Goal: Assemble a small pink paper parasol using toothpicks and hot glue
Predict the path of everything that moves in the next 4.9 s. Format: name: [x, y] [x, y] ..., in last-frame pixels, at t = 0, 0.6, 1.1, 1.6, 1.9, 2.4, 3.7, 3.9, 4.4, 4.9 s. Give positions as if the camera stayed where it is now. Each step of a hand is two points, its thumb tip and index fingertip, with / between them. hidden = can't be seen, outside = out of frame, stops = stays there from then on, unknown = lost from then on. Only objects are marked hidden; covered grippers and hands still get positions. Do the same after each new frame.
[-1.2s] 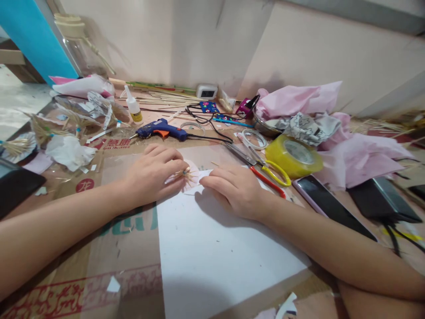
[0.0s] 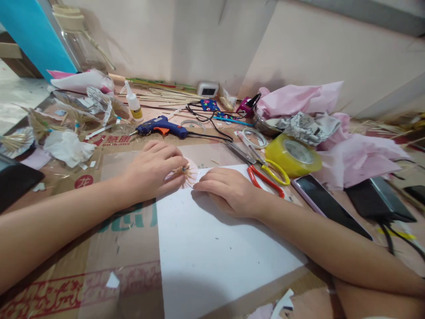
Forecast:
wooden toothpick: [191, 187] [191, 187] [192, 188] [193, 189] hidden hidden hidden hidden [194, 175] [192, 177]
left hand: [184, 175]/[184, 170] [184, 175]/[183, 170] [185, 175]/[183, 171] [185, 174]/[189, 163] [186, 176]/[187, 156] [187, 180]/[186, 177] [187, 171]/[181, 163] [185, 171]/[180, 168] [183, 169]/[185, 169] [184, 171]/[188, 169]
right hand: [208, 189]/[197, 194] [209, 190]/[198, 197] [210, 190]/[201, 198] [216, 179]/[205, 189] [218, 179]/[207, 186] [213, 183]/[196, 181] [209, 175]/[200, 177] [209, 175]/[200, 178] [206, 176]/[198, 179] [206, 180]/[195, 182]

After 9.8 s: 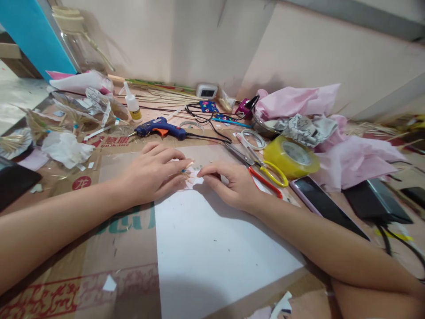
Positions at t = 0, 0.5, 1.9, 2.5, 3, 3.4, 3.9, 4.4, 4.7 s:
left hand: [185, 176]/[190, 166] [186, 179]/[184, 174] [186, 174]/[183, 162] [184, 174]/[184, 169] stops

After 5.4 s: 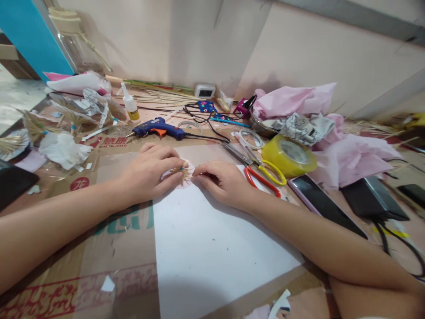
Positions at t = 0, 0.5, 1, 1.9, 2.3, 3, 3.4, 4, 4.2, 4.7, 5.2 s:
small pink paper parasol: [184, 174] [184, 174] [184, 174] [180, 172] [178, 175] [179, 178] [179, 175] [178, 165] [178, 166] [178, 163] [178, 167]
wooden toothpick: [191, 175] [192, 177] [190, 182] [202, 168] hidden hidden hidden hidden hidden hidden [201, 170]
left hand: [183, 175]/[184, 171] [182, 175]/[183, 172] [182, 175]/[183, 171] [179, 170]/[177, 167] [180, 170]/[176, 171] [183, 173]/[176, 173] [182, 170]/[176, 171] [177, 161]/[170, 162] [177, 162]/[170, 165] [172, 159]/[176, 162] [175, 162]/[179, 164]
right hand: [198, 177]/[192, 180] [200, 178]/[195, 182] [201, 182]/[195, 188] [211, 163]/[211, 166] [195, 173]/[190, 176] [188, 172]/[189, 178] [191, 173]/[189, 174] [203, 154]/[204, 152] [215, 153]/[218, 151] [263, 96]/[258, 117] [243, 128]/[237, 128]

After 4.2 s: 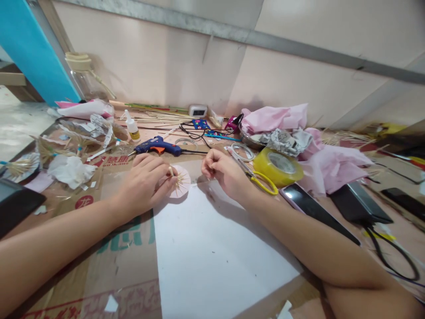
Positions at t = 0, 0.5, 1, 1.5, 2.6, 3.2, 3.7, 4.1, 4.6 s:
blue hot glue gun: [156, 144] [156, 144] [156, 144] [156, 144] [261, 110] [223, 173] [216, 179] stops
left hand: [177, 178]/[170, 180] [172, 175]/[175, 177] [174, 178]/[178, 179] [177, 184]/[178, 186] [178, 184]/[179, 185] [177, 182]/[180, 180] stops
right hand: [210, 168]/[212, 167] [242, 125]/[242, 139] [232, 146]/[228, 145] [184, 148]/[180, 141] [244, 127]/[234, 129] [217, 187]/[213, 183] [209, 193]/[205, 189] [207, 192]/[209, 192] [207, 191]/[206, 189]

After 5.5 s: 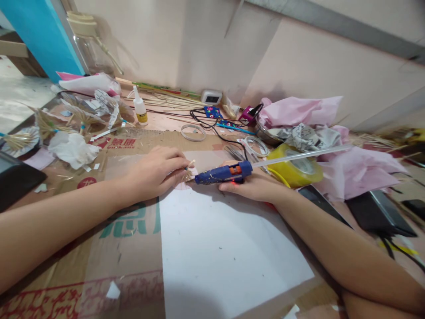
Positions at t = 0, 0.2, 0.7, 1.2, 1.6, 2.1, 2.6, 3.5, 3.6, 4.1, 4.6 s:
blue hot glue gun: [225, 174] [225, 174] [228, 173] [225, 174] [227, 174] [224, 174] [242, 165] [173, 124] stops
wooden toothpick: [211, 175] [211, 175] [211, 175] [211, 175] [211, 175] [211, 175] [211, 175] [211, 175] [211, 175] [205, 173] [199, 171]
right hand: [216, 187]/[217, 186] [215, 187]/[215, 183] [220, 185]/[219, 185] [216, 186]/[213, 182] [219, 187]/[212, 182] [215, 189]/[212, 180] [233, 177]/[231, 176] [182, 116]/[183, 120] [198, 123]/[192, 126] [215, 183]/[209, 185] [209, 173]/[202, 175]

